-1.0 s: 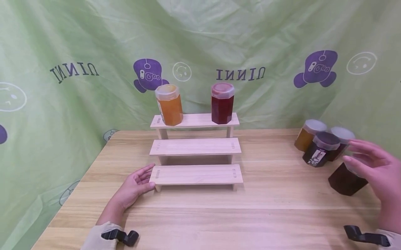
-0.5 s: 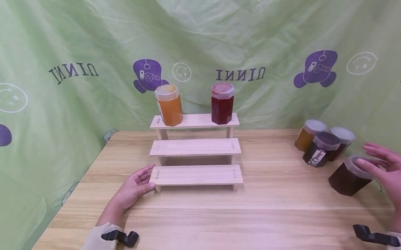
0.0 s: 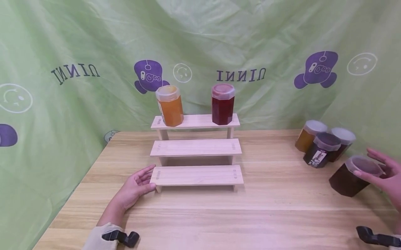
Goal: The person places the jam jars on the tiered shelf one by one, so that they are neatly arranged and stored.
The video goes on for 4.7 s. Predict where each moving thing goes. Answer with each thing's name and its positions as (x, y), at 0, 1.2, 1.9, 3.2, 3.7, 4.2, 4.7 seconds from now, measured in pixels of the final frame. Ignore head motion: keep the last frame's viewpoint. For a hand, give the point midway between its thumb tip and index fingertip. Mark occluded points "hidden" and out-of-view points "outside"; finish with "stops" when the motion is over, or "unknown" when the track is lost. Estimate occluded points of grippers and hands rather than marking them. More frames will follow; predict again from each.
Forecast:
dark red jam jar with pink label: (354, 176) (343, 172) (329, 165) (301, 165) (294, 165) (286, 163) (276, 162)
right hand: (366, 160) (351, 162) (336, 155) (308, 155) (300, 155) (291, 153) (280, 151)

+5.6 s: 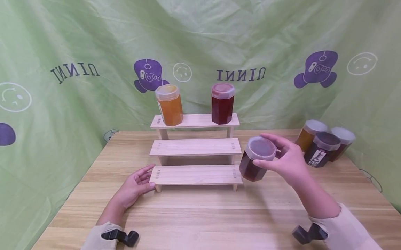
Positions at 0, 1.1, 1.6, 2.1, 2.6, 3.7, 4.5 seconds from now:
dark red jam jar with pink label: (256, 159) (229, 157) (217, 154) (204, 150) (192, 146) (175, 138) (170, 135)
right hand: (259, 148) (228, 146) (215, 143) (201, 138) (187, 133) (169, 127) (165, 123)

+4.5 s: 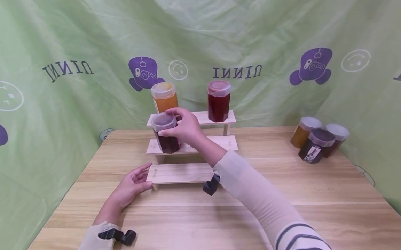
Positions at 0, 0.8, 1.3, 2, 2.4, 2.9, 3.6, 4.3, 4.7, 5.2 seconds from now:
right hand: (162, 122) (166, 123) (175, 126) (190, 132) (199, 135) (208, 138) (221, 146) (239, 149) (251, 147) (261, 145)

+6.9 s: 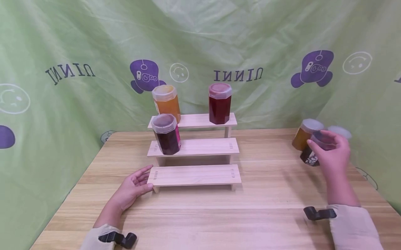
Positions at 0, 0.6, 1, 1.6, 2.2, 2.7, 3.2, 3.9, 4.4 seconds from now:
dark purple jam jar with white label: (318, 149) (318, 149) (318, 149) (319, 149) (314, 149) (309, 147) (303, 145) (293, 145) (288, 145)
right hand: (317, 137) (326, 140) (325, 141) (325, 140) (321, 139) (316, 138) (309, 136) (298, 136) (293, 136)

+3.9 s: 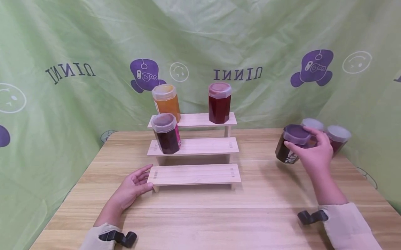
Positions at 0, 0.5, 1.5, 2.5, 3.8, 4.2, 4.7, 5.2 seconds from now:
dark purple jam jar with white label: (292, 144) (287, 144) (274, 144) (255, 139) (230, 133) (226, 132) stops
right hand: (297, 135) (292, 136) (279, 134) (257, 128) (231, 124) (227, 123) (222, 122) (225, 125)

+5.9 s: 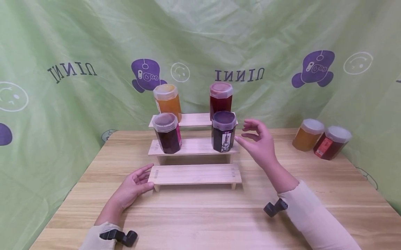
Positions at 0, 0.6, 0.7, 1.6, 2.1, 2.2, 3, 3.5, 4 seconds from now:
right hand: (241, 130) (253, 137) (255, 137) (279, 138) (288, 140) (290, 141) (318, 136) (330, 134) (340, 134)

